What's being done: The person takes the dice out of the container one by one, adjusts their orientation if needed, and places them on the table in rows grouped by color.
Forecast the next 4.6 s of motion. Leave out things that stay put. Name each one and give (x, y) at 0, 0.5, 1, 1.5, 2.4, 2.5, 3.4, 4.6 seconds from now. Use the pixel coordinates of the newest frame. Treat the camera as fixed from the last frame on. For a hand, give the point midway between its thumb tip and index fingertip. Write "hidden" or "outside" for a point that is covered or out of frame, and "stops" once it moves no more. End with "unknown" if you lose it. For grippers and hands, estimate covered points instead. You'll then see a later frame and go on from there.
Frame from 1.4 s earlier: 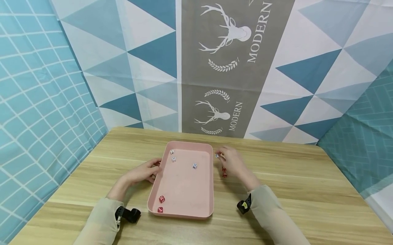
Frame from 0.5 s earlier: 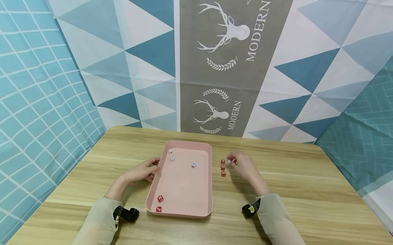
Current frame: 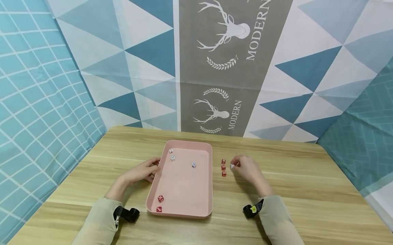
white die: (193, 165) (193, 165) (193, 165) (193, 165) (193, 165) (194, 165) (198, 168) (209, 164)
right hand: (229, 167) (230, 169) (230, 169) (222, 161) (191, 167) (191, 167) (193, 173) (205, 166)

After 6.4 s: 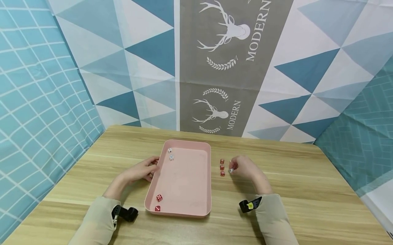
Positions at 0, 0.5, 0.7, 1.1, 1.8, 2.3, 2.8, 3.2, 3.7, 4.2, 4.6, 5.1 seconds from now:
red die: (157, 208) (157, 208) (157, 208) (157, 208) (157, 208) (157, 208) (157, 208) (157, 208) (158, 209) (168, 206) (176, 199) (191, 184)
right hand: (229, 172) (230, 174) (230, 173) (227, 172) (201, 172) (180, 186) (164, 200) (157, 209) (156, 212) (163, 210) (170, 204) (185, 188)

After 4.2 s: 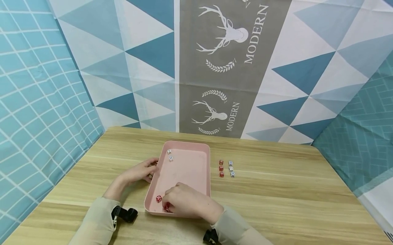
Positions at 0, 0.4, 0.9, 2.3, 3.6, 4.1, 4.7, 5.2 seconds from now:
red die: (167, 207) (175, 200) (190, 185) (224, 170) (222, 179) stops
right hand: (163, 211) (170, 204) (185, 188) (218, 174) (219, 181) (210, 177) (187, 187) (167, 195)

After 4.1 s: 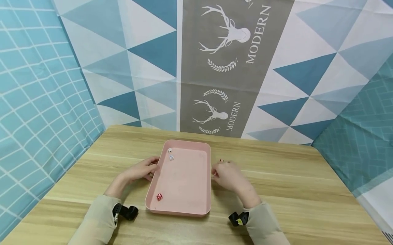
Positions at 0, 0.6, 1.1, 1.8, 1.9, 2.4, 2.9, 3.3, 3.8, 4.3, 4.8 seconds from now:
red die: (160, 197) (160, 197) (160, 197) (160, 197) (159, 199) (159, 198) (164, 199) (172, 193) (186, 183) (198, 174) (217, 169)
right hand: (211, 176) (188, 185) (168, 194) (154, 204) (153, 205) (154, 203) (160, 203) (168, 197) (180, 187) (193, 179) (212, 174)

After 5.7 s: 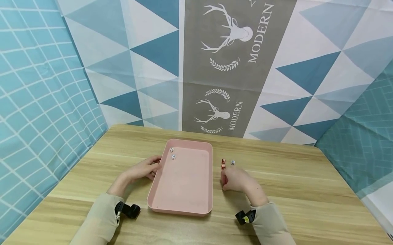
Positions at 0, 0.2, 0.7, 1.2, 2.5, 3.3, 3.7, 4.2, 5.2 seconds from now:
white die: (174, 157) (174, 157) (174, 157) (174, 157) (174, 157) (173, 158) (173, 158) (176, 157) (196, 160)
right hand: (221, 189) (221, 189) (220, 186) (211, 168) (168, 156) (168, 162) (172, 164) (172, 159) (189, 163)

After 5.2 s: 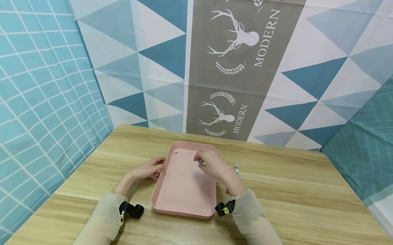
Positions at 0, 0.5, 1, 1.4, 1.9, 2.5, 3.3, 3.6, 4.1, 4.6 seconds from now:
white die: (201, 161) (209, 167) (223, 168) (231, 168) (238, 173) (240, 180) stops
right hand: (194, 164) (203, 168) (217, 169) (225, 170) (234, 176) (238, 184) (234, 176) (219, 160) (194, 147) (177, 147)

